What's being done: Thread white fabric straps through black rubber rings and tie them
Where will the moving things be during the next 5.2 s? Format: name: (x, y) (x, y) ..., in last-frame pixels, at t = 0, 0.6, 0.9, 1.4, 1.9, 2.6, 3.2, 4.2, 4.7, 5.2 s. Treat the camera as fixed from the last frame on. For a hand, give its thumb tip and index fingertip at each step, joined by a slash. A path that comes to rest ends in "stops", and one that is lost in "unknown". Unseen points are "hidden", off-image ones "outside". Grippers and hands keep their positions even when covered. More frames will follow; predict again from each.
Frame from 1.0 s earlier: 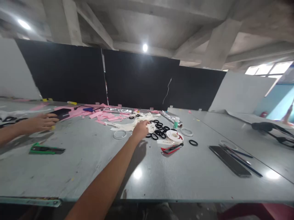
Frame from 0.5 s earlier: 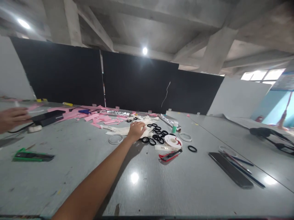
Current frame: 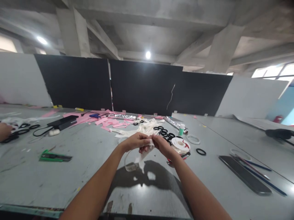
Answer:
white fabric strap: (146, 150) (153, 137) (151, 137) (151, 137) (151, 138) (149, 139) (146, 143) (143, 146) (140, 147) (139, 146)
left hand: (152, 139)/(149, 146) (144, 138)/(143, 141) (145, 136)/(147, 135) (148, 138)/(151, 133) (151, 139)/(150, 138) (148, 137)/(147, 138) (136, 129)/(136, 132) (111, 212)/(118, 215) unknown
right hand: (152, 133)/(148, 142) (163, 135)/(169, 139) (161, 135)/(158, 138) (153, 138)/(153, 140) (153, 138)/(152, 141) (150, 140)/(148, 141) (149, 143)/(147, 144) (146, 146)/(146, 148) (145, 147)/(145, 148) (144, 148)/(146, 147)

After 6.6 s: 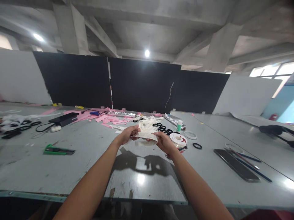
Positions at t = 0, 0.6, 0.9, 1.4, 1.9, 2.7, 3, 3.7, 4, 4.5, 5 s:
white fabric strap: (147, 136) (147, 136) (149, 133) (151, 133) (147, 129) (149, 127) (149, 126) (143, 131) (138, 133) (142, 132) (139, 130)
left hand: (140, 126)/(138, 134) (138, 124)/(137, 135) (144, 130)/(141, 135) (147, 131)/(147, 136) (139, 123)/(141, 127) (136, 124)/(132, 129) (129, 120)/(128, 124) (142, 126)/(146, 128) (136, 123)/(136, 121) (136, 124)/(135, 120) (135, 122)/(133, 120)

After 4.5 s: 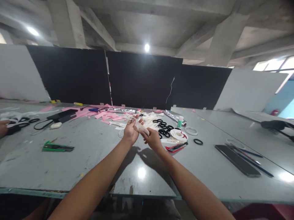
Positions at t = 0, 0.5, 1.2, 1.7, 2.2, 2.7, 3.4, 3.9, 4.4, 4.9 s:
white fabric strap: (142, 128) (139, 126) (135, 129) (139, 135) (142, 135) (147, 136) (148, 130) stops
left hand: (136, 120)/(134, 116) (134, 118)/(132, 116) (135, 117)/(134, 114) (144, 122)/(145, 121) (146, 130)/(145, 132) (148, 128)/(147, 133) (141, 123)/(142, 126) (145, 122)/(145, 127) (149, 128)/(146, 128) (146, 125)/(145, 128)
right hand: (141, 133)/(143, 135) (142, 133)/(143, 128) (140, 135)/(141, 144) (150, 127)/(148, 126) (157, 123)/(153, 124) (157, 123)/(157, 129) (158, 124)/(155, 127) (151, 127)/(153, 129) (147, 131)/(149, 128) (148, 132)/(147, 128)

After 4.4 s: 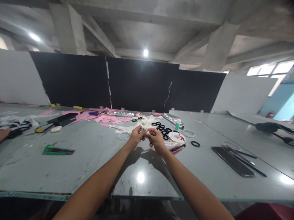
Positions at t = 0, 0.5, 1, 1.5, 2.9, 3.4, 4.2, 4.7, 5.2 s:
left hand: (147, 130)/(145, 131) (145, 128)/(144, 131) (142, 127)/(144, 132) (144, 129)/(142, 133) (146, 127)/(146, 127) (144, 125)/(146, 126) (141, 125)/(139, 130) (140, 124)/(141, 128) (150, 130)/(148, 133)
right hand: (146, 133)/(147, 131) (146, 134)/(146, 130) (154, 129)/(153, 125) (158, 125)/(154, 128) (152, 128)/(154, 132) (151, 129)/(145, 136) (154, 129)/(155, 134) (158, 126)/(156, 130) (152, 128)/(154, 132)

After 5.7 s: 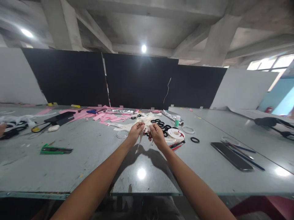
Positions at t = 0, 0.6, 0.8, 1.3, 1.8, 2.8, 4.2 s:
white fabric strap: (147, 127) (145, 127) (146, 128) (148, 131) (146, 130) (148, 138) (145, 126)
left hand: (146, 125)/(144, 124) (144, 124)/(144, 123) (147, 129)/(146, 122) (150, 134)/(147, 121) (148, 133)/(148, 125) (148, 137)/(146, 132) (142, 125)/(142, 123)
right hand: (150, 126)/(150, 128) (148, 127)/(148, 127) (147, 129)/(146, 129) (150, 126)/(150, 127) (148, 129)/(147, 129) (146, 135)/(144, 137) (149, 127)/(150, 128)

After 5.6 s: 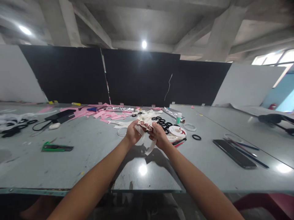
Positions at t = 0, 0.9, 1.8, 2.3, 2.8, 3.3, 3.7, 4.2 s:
white fabric strap: (146, 130) (146, 125) (148, 128) (150, 129) (149, 130) (148, 134) (146, 136) (147, 132)
left hand: (140, 120)/(140, 124) (145, 122)/(145, 124) (151, 129)/(149, 120) (152, 129)/(149, 120) (149, 129)/(150, 124) (148, 128)/(149, 129) (148, 127)/(146, 125) (147, 126)/(148, 124)
right hand: (153, 122)/(152, 127) (149, 125)/(149, 122) (150, 124)/(149, 127) (151, 124)/(150, 126) (152, 125)/(152, 126) (149, 125)/(148, 129) (148, 129)/(145, 131) (151, 124)/(148, 124)

